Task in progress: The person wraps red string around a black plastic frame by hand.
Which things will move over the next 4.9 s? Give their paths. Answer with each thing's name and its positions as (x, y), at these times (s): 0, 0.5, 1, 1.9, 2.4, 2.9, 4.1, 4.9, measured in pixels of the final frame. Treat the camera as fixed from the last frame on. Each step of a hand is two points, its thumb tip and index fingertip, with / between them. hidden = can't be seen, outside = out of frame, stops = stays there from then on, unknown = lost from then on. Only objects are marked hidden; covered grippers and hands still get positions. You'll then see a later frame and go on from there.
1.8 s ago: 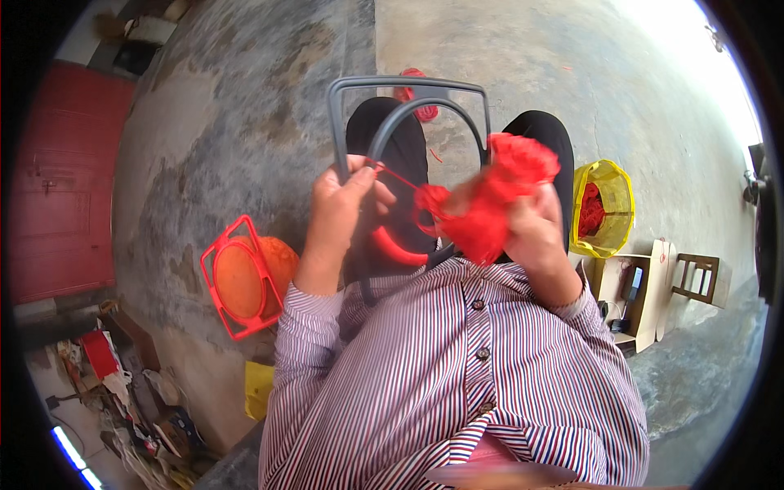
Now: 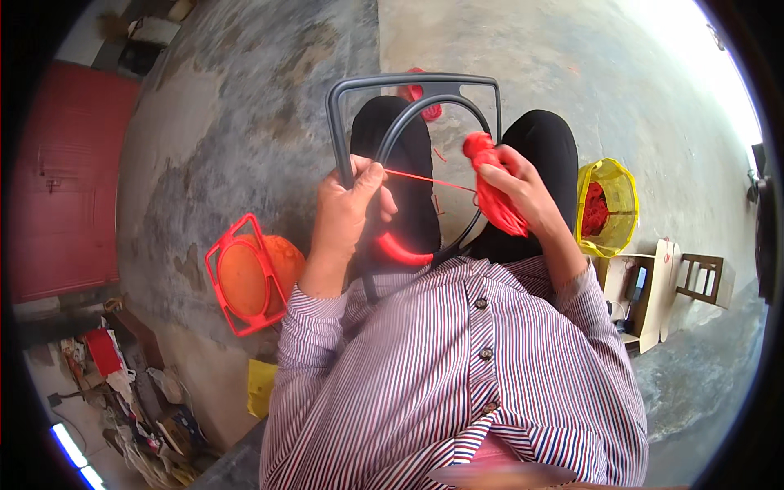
black plastic frame with inner ring: (423, 179) (445, 175) (439, 176) (441, 175) (435, 175) (422, 174) (404, 172) (439, 174)
bundle of red string: (494, 184) (414, 126) (457, 106) (409, 145) (471, 104) (474, 160) (487, 177) (430, 114)
left hand: (376, 166)/(380, 178) (409, 182)/(404, 183) (406, 182)/(399, 178) (402, 182)/(397, 182) (392, 175)/(387, 173) (379, 164)/(384, 172) (360, 161)/(365, 171) (406, 174)/(401, 167)
right hand: (486, 172)/(483, 167) (436, 144)/(423, 129) (468, 131)/(473, 87) (434, 145)/(423, 136) (508, 106)/(492, 80) (466, 143)/(456, 143) (479, 155)/(470, 139) (435, 134)/(443, 95)

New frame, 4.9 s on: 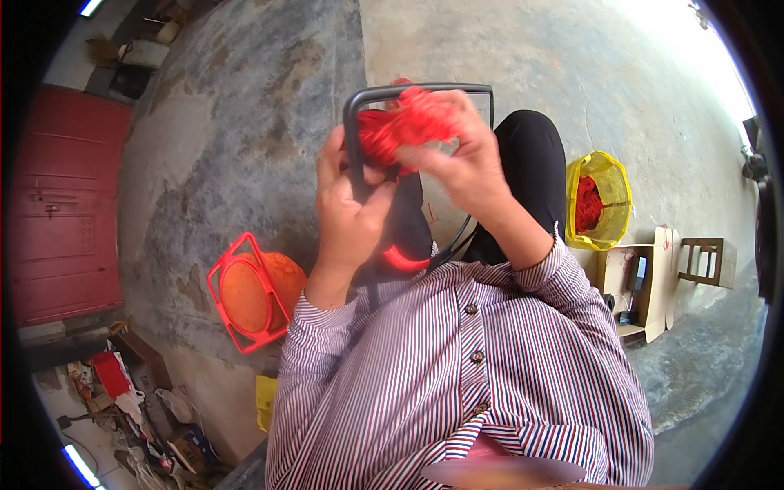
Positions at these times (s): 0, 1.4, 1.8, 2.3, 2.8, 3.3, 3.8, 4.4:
black plastic frame with inner ring: (420, 184) (408, 182) (413, 184) (379, 188) (415, 179) (407, 180) (414, 183) (392, 183)
bundle of red string: (404, 126) (377, 149) (442, 106) (551, 195) (380, 146) (364, 144) (443, 120) (508, 194)
left hand: (388, 186)/(383, 180) (371, 190)/(368, 184) (373, 184)/(369, 182) (325, 182)/(334, 189) (378, 185)/(376, 188) (373, 181)/(367, 178) (383, 186)/(377, 185) (338, 177)/(345, 185)
right hand: (411, 146)/(416, 106) (411, 156)/(404, 133) (467, 116)/(463, 81) (572, 168)/(536, 163) (410, 170)/(390, 148) (413, 155)/(404, 132) (477, 134)/(469, 97) (499, 166)/(491, 156)

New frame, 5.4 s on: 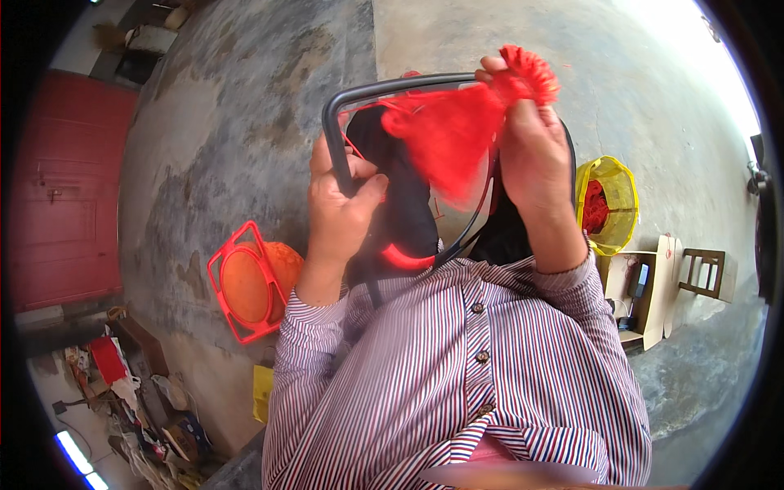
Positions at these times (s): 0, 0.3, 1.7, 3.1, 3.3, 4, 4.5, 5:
black plastic frame with inner ring: (419, 178) (395, 181) (395, 180) (423, 177) (438, 182) (406, 178) (418, 178) (409, 182)
bundle of red string: (472, 120) (544, 215) (515, 194) (386, 134) (411, 123) (465, 176) (377, 136) (481, 139)
left hand: (380, 180)/(374, 176) (348, 175)/(351, 174) (353, 172)/(359, 174) (388, 175)/(385, 176) (404, 173)/(400, 173) (355, 170)/(363, 175) (383, 176)/(380, 172) (368, 170)/(366, 169)
right hand: (518, 104)/(487, 70) (578, 186)/(516, 178) (537, 171)/(486, 154) (432, 145)/(420, 127) (409, 157)/(420, 108) (457, 148)/(447, 156) (423, 148)/(425, 120) (500, 127)/(473, 88)

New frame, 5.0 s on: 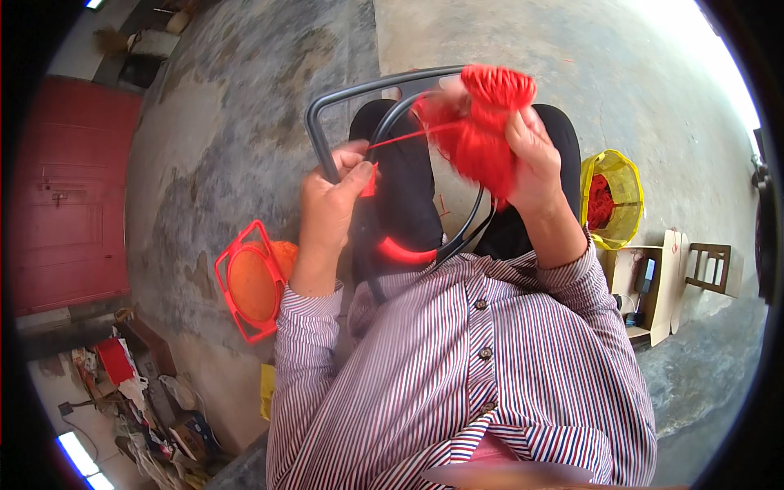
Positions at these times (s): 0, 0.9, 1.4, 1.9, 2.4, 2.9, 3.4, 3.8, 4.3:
black plastic frame with inner ring: (410, 174) (424, 171) (429, 173) (423, 172) (401, 179) (430, 169) (423, 167) (422, 170) (415, 164)
bundle of red string: (481, 129) (437, 157) (388, 131) (477, 135) (588, 186) (436, 171) (429, 177) (428, 185) (451, 187)
left hand: (369, 162)/(368, 161) (382, 157)/(384, 168) (396, 167)/(393, 161) (386, 154)/(386, 156) (336, 163)/(340, 169) (387, 153)/(392, 162) (392, 197)/(386, 175) (392, 199)/(383, 175) (353, 170)/(394, 184)
right hand: (500, 116)/(472, 78) (419, 139)/(422, 135) (411, 159)/(416, 111) (498, 161)/(481, 96) (588, 141)/(568, 157) (415, 150)/(412, 151) (392, 152)/(400, 154) (388, 166)/(398, 175) (417, 172)/(423, 167)

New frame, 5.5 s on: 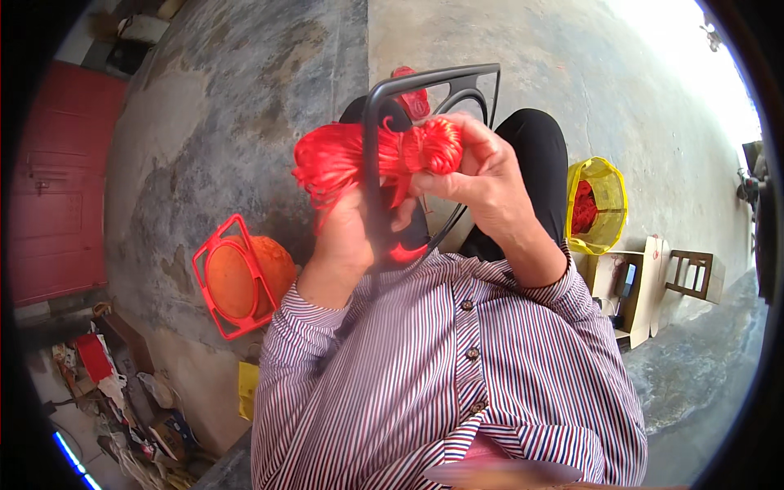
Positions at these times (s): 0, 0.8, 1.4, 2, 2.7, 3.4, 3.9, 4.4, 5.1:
black plastic frame with inner ring: (429, 171) (403, 168) (415, 165) (370, 166) (453, 170) (384, 164) (390, 161) (448, 166) (407, 160)
bundle of red string: (377, 154) (437, 192) (373, 156) (557, 154) (401, 168) (525, 122) (448, 183) (403, 144) (438, 121)
left hand: (361, 170)/(399, 166) (345, 167)/(386, 177) (353, 178)/(391, 168) (290, 176)/(330, 169) (359, 157)/(430, 178) (314, 167)/(361, 159) (341, 169)/(373, 180) (368, 163)/(427, 177) (358, 169)/(386, 156)
right hand: (428, 172)/(427, 120) (419, 177)/(433, 163) (437, 180)/(425, 134) (574, 116)/(540, 113) (453, 170)/(414, 125) (581, 89)/(544, 63) (428, 167)/(442, 148) (439, 154)/(414, 117) (503, 122)/(492, 79)

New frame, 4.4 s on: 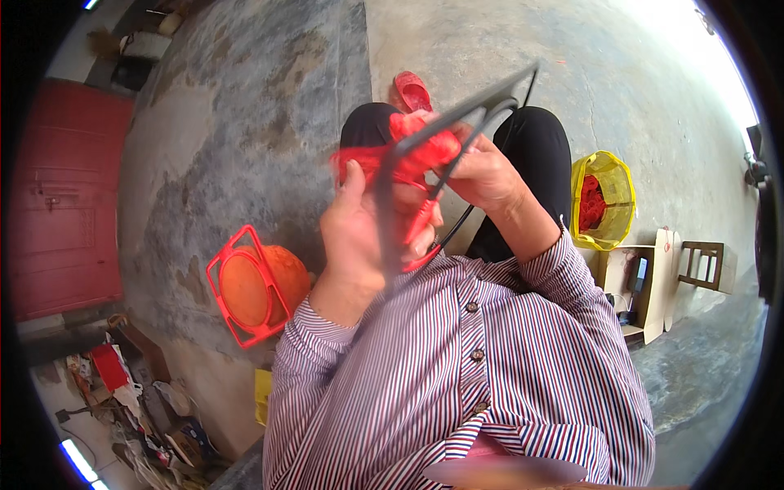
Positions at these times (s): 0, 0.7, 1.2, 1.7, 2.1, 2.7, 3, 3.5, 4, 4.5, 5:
black plastic frame with inner ring: (447, 169) (409, 164) (377, 162) (430, 170) (407, 161) (401, 159) (433, 163) (408, 161) (379, 162) (400, 160) (450, 162)
bundle of red string: (402, 149) (434, 125) (437, 184) (378, 182) (392, 152) (417, 183) (390, 146) (363, 167) (437, 182) (417, 160) (405, 182)
left hand: (369, 170)/(427, 180) (361, 175)/(388, 162) (324, 173)/(364, 177) (340, 174)/(402, 170) (351, 178)/(378, 162) (358, 168)/(389, 165) (343, 168)/(410, 166) (362, 180)/(383, 163) (322, 158)/(366, 167) (362, 172)/(401, 183) (354, 174)/(434, 188)
right hand: (438, 157)/(412, 122) (498, 122)/(485, 80) (432, 184)/(447, 160) (441, 162)/(409, 130) (439, 161)/(435, 112) (410, 168)/(427, 135) (430, 157)/(398, 126) (412, 199)/(407, 145) (456, 177)/(456, 149) (412, 156)/(430, 128) (426, 138)/(396, 120)

